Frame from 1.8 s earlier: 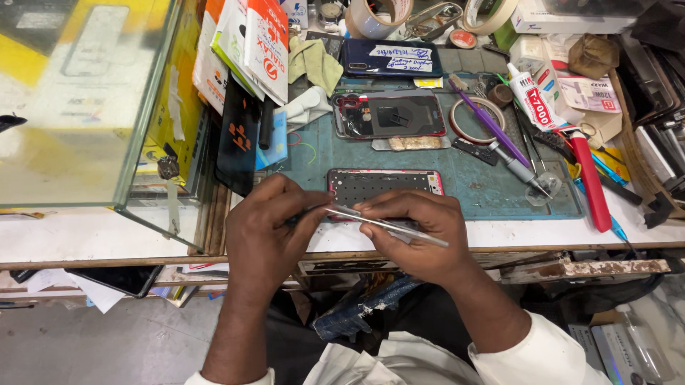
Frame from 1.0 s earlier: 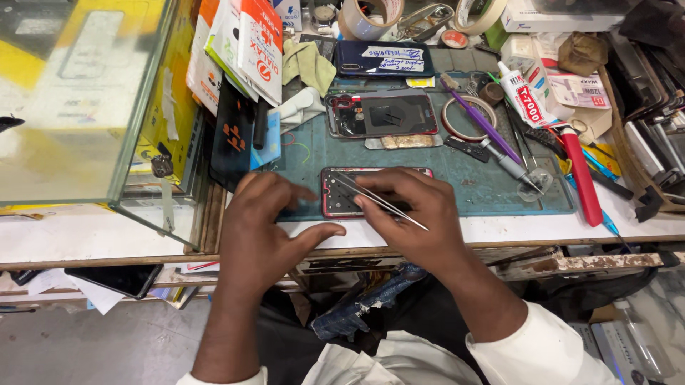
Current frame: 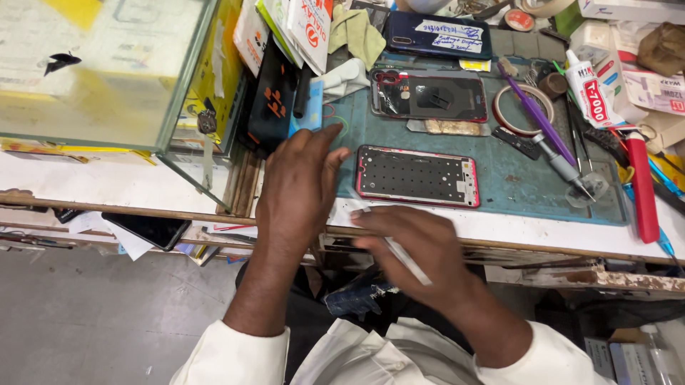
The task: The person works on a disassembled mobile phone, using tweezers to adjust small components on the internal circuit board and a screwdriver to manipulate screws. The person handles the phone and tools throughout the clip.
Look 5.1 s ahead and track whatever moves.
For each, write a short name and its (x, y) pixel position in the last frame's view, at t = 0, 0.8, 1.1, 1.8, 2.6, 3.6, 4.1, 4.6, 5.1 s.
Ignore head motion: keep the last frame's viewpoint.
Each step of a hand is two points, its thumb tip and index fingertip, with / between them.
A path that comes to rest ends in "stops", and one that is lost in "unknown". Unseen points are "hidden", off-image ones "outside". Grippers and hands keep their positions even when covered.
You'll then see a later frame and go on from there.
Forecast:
silver metal tweezers: (393, 246) (326, 291) (316, 293) (345, 348) (417, 285) (392, 176) (386, 168) (384, 187) (379, 172)
left hand: (345, 152)/(337, 125) (256, 187)/(284, 160) (253, 236)/(261, 215) (262, 253)/(258, 242) (352, 276)/(323, 191) (363, 215)/(336, 144) (363, 190)/(342, 126) (352, 203)/(337, 139) (351, 193)/(333, 130)
right hand: (359, 245)/(359, 226) (306, 278)/(311, 272) (298, 284)/(302, 274) (320, 338)/(326, 333) (375, 276)/(366, 249) (368, 173)/(367, 160) (363, 162)/(368, 150) (360, 179)/(363, 166) (354, 162)/(359, 156)

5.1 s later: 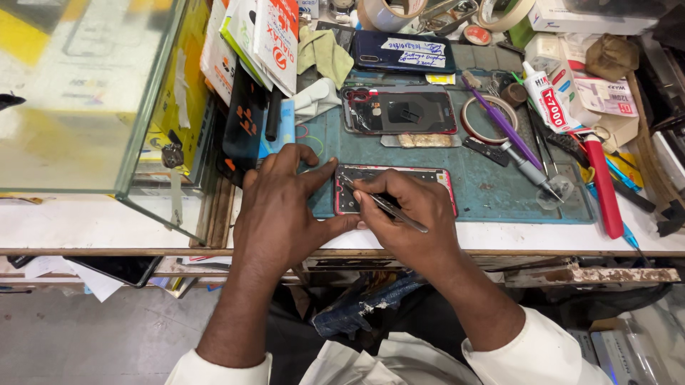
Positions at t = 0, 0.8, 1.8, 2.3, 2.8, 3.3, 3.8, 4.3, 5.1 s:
silver metal tweezers: (385, 205) (374, 221) (372, 205) (363, 228) (377, 238) (356, 223) (365, 251) (384, 221) (353, 170)
left hand: (356, 228)/(332, 162) (342, 238)/(319, 173) (343, 225)/(319, 158) (336, 224)/(324, 161) (344, 249)/(323, 182) (331, 234)/(313, 171) (339, 259)/(318, 194) (348, 270)/(318, 203) (323, 209)/(295, 156)
right hand: (358, 197)/(363, 190) (349, 207)/(353, 195) (344, 196)/(349, 186) (341, 208)/(345, 197) (349, 223)/(356, 216) (329, 209)/(338, 201) (341, 233)/(344, 219) (357, 217)/(356, 195) (326, 160)/(328, 154)

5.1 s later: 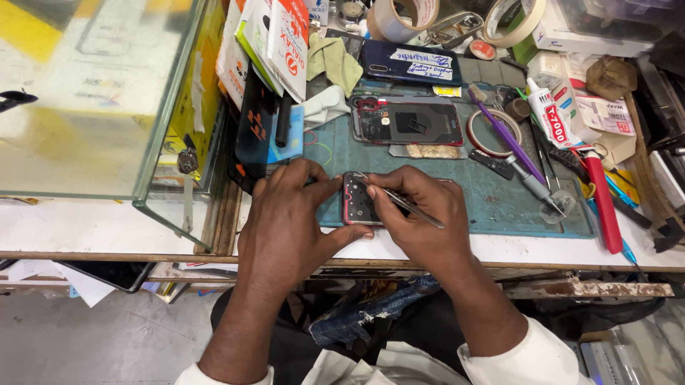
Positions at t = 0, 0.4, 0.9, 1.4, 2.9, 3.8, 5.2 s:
silver metal tweezers: (399, 201) (396, 204) (385, 207) (387, 213) (393, 221) (390, 229) (395, 233)
left hand: (367, 240)/(337, 183) (364, 237)/(334, 172) (361, 233)/(335, 173) (361, 239)/(335, 179) (364, 249)/(338, 187) (364, 260)/(337, 197) (366, 260)/(339, 198)
right hand: (371, 190)/(373, 183) (366, 195)/(369, 190) (360, 198)/(365, 187) (362, 206)/(365, 191) (367, 211)/(371, 199) (365, 221)/(372, 210) (366, 222)/(370, 208)

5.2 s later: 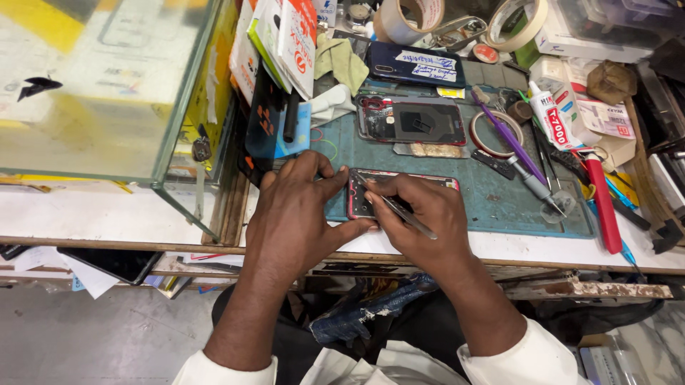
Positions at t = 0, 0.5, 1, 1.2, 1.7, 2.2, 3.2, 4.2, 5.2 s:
silver metal tweezers: (396, 207) (398, 206) (400, 210) (403, 211) (404, 211) (405, 211) (405, 205) (403, 204) (418, 209)
left hand: (369, 234)/(344, 176) (370, 235)/(345, 176) (371, 238)/(348, 180) (375, 239)/(350, 181) (373, 239)/(348, 182) (376, 243)/(350, 183) (373, 239)/(347, 180) (373, 236)/(346, 178) (383, 245)/(356, 184)
right hand: (369, 197)/(373, 184) (373, 196)/(378, 184) (371, 201)/(378, 191) (377, 197)/(385, 189) (375, 199)/(383, 193) (381, 200)/(387, 192) (376, 197)/(380, 190) (376, 194)/(384, 188) (388, 198)/(394, 195)

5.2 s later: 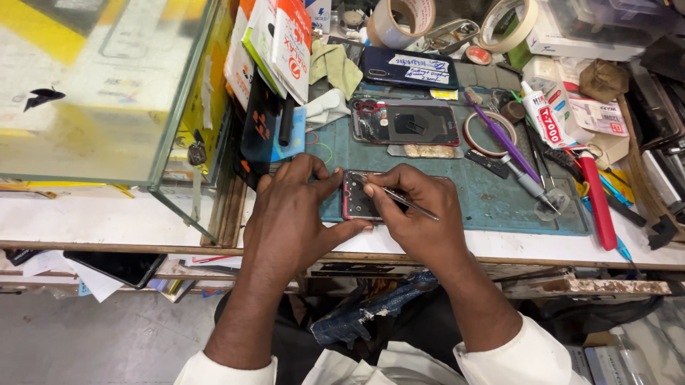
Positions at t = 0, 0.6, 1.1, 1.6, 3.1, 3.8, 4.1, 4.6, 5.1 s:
silver metal tweezers: (397, 198) (400, 193) (377, 182) (375, 178) (435, 195) (387, 175) (388, 175) (390, 176) (393, 180)
left hand: (365, 233)/(338, 176) (364, 229)/(338, 171) (347, 219)/(322, 164) (348, 213)/(322, 160) (316, 198)/(328, 184) (341, 228)/(315, 177) (343, 227)/(316, 179) (348, 229)/(320, 182) (354, 234)/(325, 186)
right hand: (369, 188)/(374, 185) (370, 186)/(375, 174) (348, 177)/(355, 171) (347, 173)/(353, 168) (399, 180)/(406, 171) (360, 173)/(362, 166) (358, 171)/(362, 167) (363, 176)/(366, 171) (364, 178)/(370, 175)

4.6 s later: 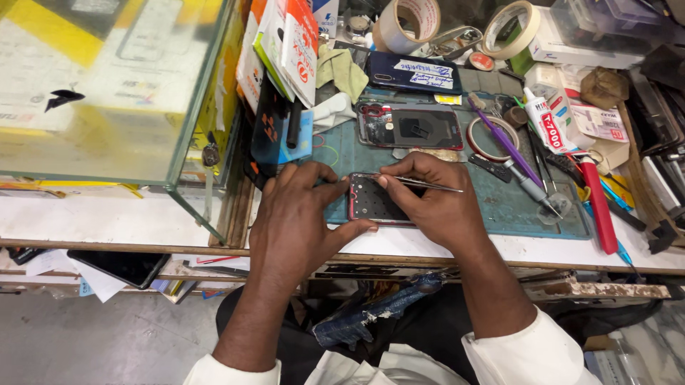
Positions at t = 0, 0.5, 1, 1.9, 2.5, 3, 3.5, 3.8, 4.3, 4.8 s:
silver metal tweezers: (410, 182) (413, 187) (412, 190) (446, 236) (422, 196) (412, 176) (422, 192) (423, 220) (558, 225) (564, 215)
left hand: (371, 233)/(343, 187) (376, 238)/(348, 191) (381, 240)/(352, 193) (368, 226)/(360, 222) (380, 242)/(342, 207) (374, 229)/(342, 195) (379, 238)/(342, 197) (362, 225)/(358, 211) (323, 217)/(339, 196) (411, 275)/(370, 198)
right hand: (383, 182)/(386, 177) (386, 184)/(390, 181) (387, 192)/(391, 185) (412, 239)/(412, 229) (395, 202)/(395, 189) (386, 177)/(383, 176) (396, 187)/(394, 179) (394, 224)/(399, 212) (518, 212)/(527, 189) (562, 250)/(562, 207)

